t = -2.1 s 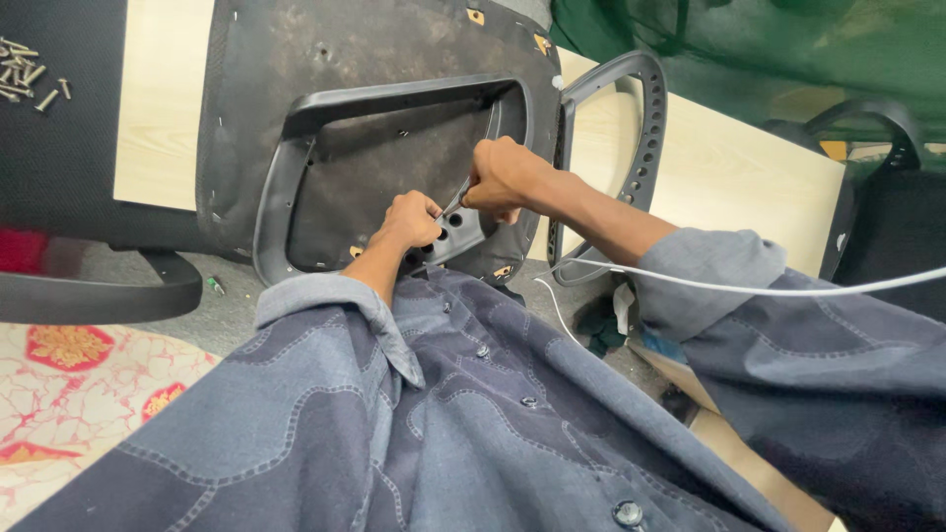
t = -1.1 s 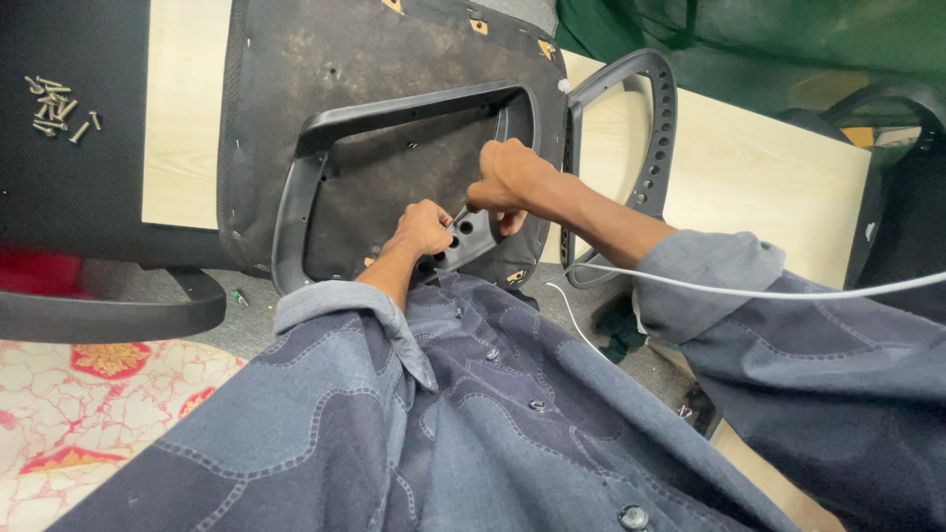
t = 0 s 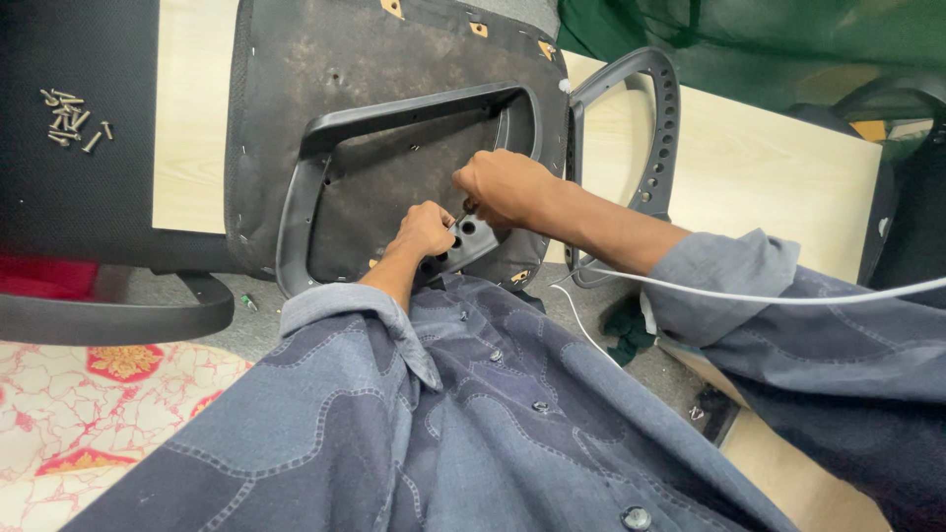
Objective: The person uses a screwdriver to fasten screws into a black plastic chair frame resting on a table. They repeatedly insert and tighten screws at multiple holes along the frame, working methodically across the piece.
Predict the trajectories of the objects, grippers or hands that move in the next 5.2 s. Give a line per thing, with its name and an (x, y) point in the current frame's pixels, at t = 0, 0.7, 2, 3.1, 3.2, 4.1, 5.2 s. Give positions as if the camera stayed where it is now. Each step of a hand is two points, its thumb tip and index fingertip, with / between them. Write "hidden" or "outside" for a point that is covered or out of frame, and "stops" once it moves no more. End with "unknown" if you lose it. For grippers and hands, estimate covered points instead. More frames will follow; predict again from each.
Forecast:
right hand: (480, 210)/(479, 195) (477, 221)/(502, 205) (478, 220)/(474, 213) (474, 211)/(501, 224) (478, 215)/(500, 216) (470, 206)/(486, 197) (491, 204)/(475, 203)

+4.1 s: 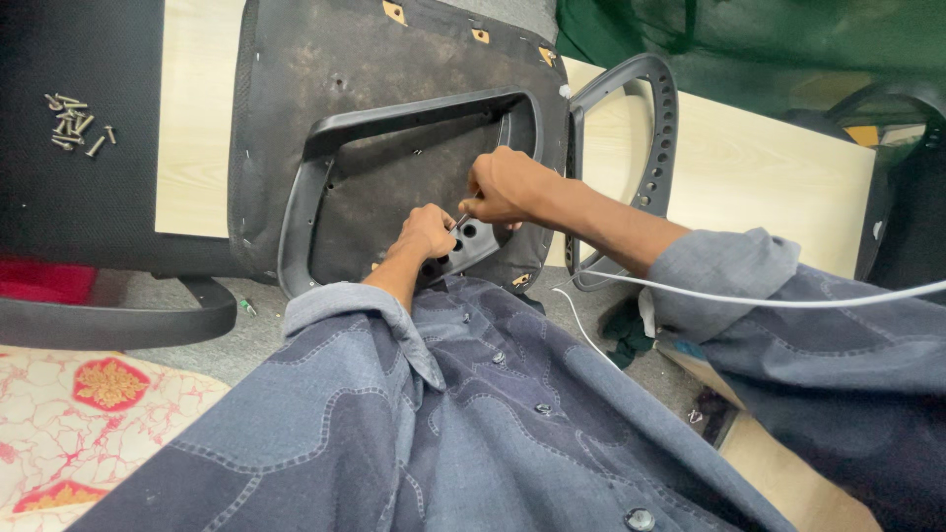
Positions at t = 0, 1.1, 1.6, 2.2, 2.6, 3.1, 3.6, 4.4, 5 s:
red and black screwdriver: (471, 208) (473, 203) (475, 202) (478, 208) (480, 215) (485, 214) (488, 209) stops
left hand: (446, 243)/(456, 227) (447, 241)/(456, 227) (451, 242)/(459, 227) (447, 246)/(440, 236) (446, 250)/(443, 238) (445, 260)/(443, 248) stops
right hand: (471, 208)/(486, 199) (492, 205)/(475, 204) (465, 212)/(504, 212) (496, 212)/(484, 210) (475, 204)/(521, 215) (504, 223)/(490, 209) (473, 219)/(491, 194) (484, 189)/(509, 203) (502, 226)/(498, 208)

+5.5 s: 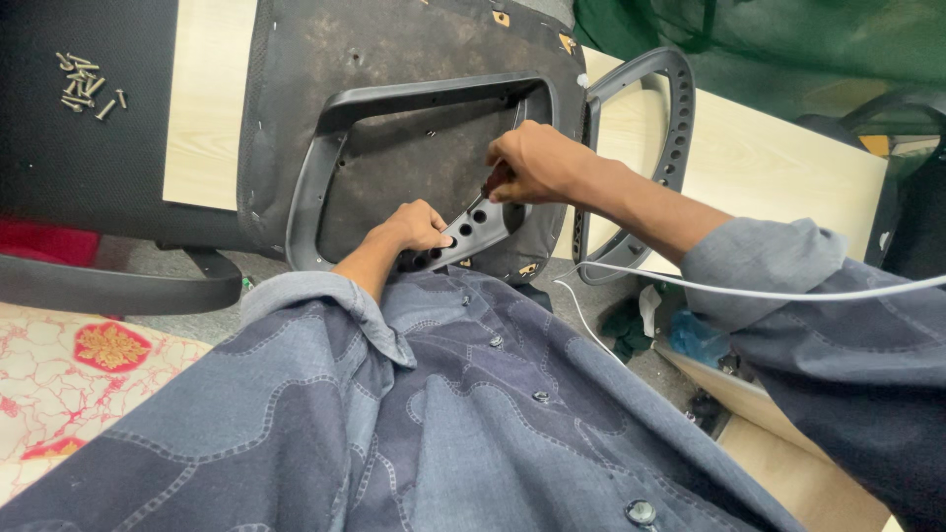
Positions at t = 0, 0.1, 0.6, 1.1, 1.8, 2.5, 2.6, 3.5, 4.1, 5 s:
left hand: (449, 242)/(447, 234) (450, 243)/(447, 233) (449, 244)/(446, 235) (448, 243)/(446, 233) (448, 243)/(446, 234) (449, 243)/(446, 234) (448, 244)/(445, 235) (445, 240)/(456, 221) (449, 247)/(453, 229) (433, 153)/(428, 141)
right hand: (493, 196)/(495, 166) (516, 187)/(491, 173) (488, 201)/(519, 172) (511, 196)/(485, 180) (483, 200)/(523, 175) (483, 202)/(499, 174) (471, 197)/(503, 170) (477, 180)/(504, 190) (500, 204)/(491, 194) (520, 205)/(503, 197)

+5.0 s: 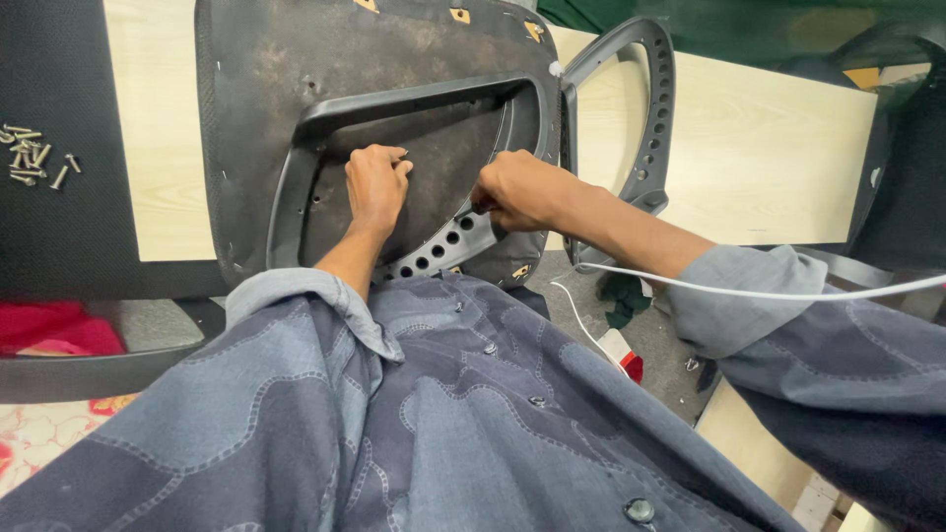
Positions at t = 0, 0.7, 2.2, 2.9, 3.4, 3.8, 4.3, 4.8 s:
red and black screwdriver: (482, 204) (490, 203) (501, 222) (495, 226) (498, 223) (496, 226) (494, 226) (491, 235)
small black screw: (404, 157) (405, 155) (433, 202) (422, 197) (423, 196) (425, 189) (419, 187) (426, 213)
left hand: (407, 162)/(401, 149) (400, 161)/(400, 164) (403, 204)/(409, 198) (396, 193)/(408, 195) (401, 194)/(410, 192) (404, 188)/(412, 184) (401, 190)/(407, 179) (360, 259)/(357, 241)
right hand: (499, 213)/(481, 206) (496, 219)/(484, 186) (524, 227)/(514, 219) (530, 231)/(516, 224) (532, 230)/(517, 223) (535, 222)/(515, 238) (530, 224)/(514, 239) (523, 237)/(512, 234)

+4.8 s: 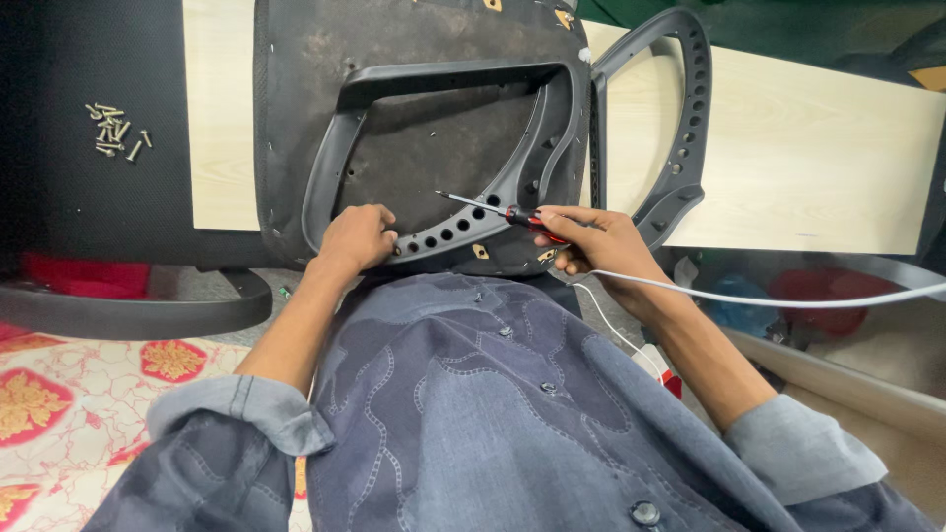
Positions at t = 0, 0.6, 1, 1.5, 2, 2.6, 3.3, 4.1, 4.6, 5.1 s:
red and black screwdriver: (517, 216) (517, 227) (519, 232) (521, 240) (499, 251) (485, 244) (482, 240) (481, 216) (475, 221) (470, 223)
small black screw: (440, 194) (442, 211) (449, 220) (457, 231) (437, 244) stops
left hand: (390, 237)/(388, 219) (399, 243)/(405, 235) (405, 247)/(410, 238) (424, 250)/(428, 242) (434, 247)/(435, 240) stops
right hand: (550, 219)/(541, 215) (542, 233)/(534, 224) (534, 241)/(529, 230) (532, 249)/(536, 234) (505, 263)/(511, 240) (489, 255)/(490, 232) (485, 252)/(484, 229) (495, 235)/(488, 198) (474, 213)/(486, 229) (473, 236)/(471, 216)

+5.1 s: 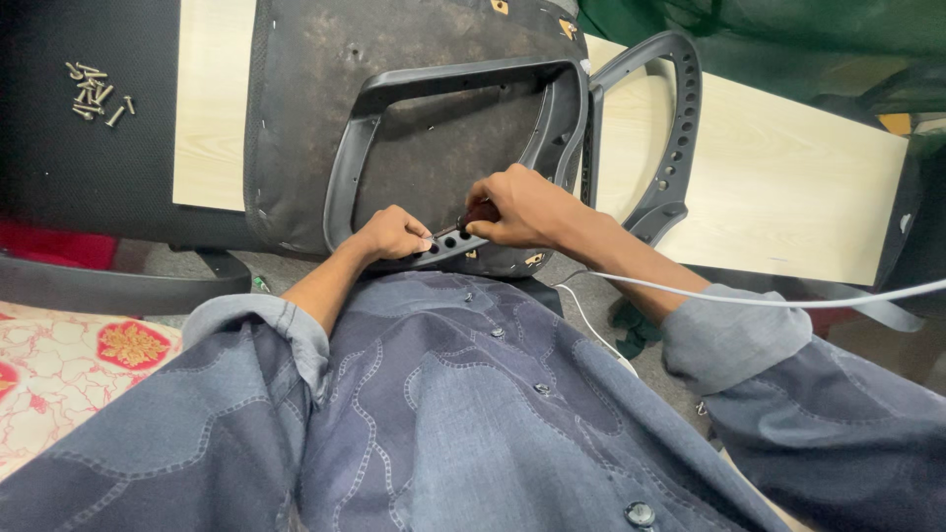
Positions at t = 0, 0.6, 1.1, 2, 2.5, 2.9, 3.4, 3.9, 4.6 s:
right hand: (475, 230)/(474, 211) (479, 216)/(465, 194) (457, 192)/(512, 198) (461, 224)/(465, 192) (457, 209)/(478, 217) (480, 226)/(463, 209) (458, 217)/(477, 208) (464, 229)/(475, 214) (473, 230)/(470, 218)

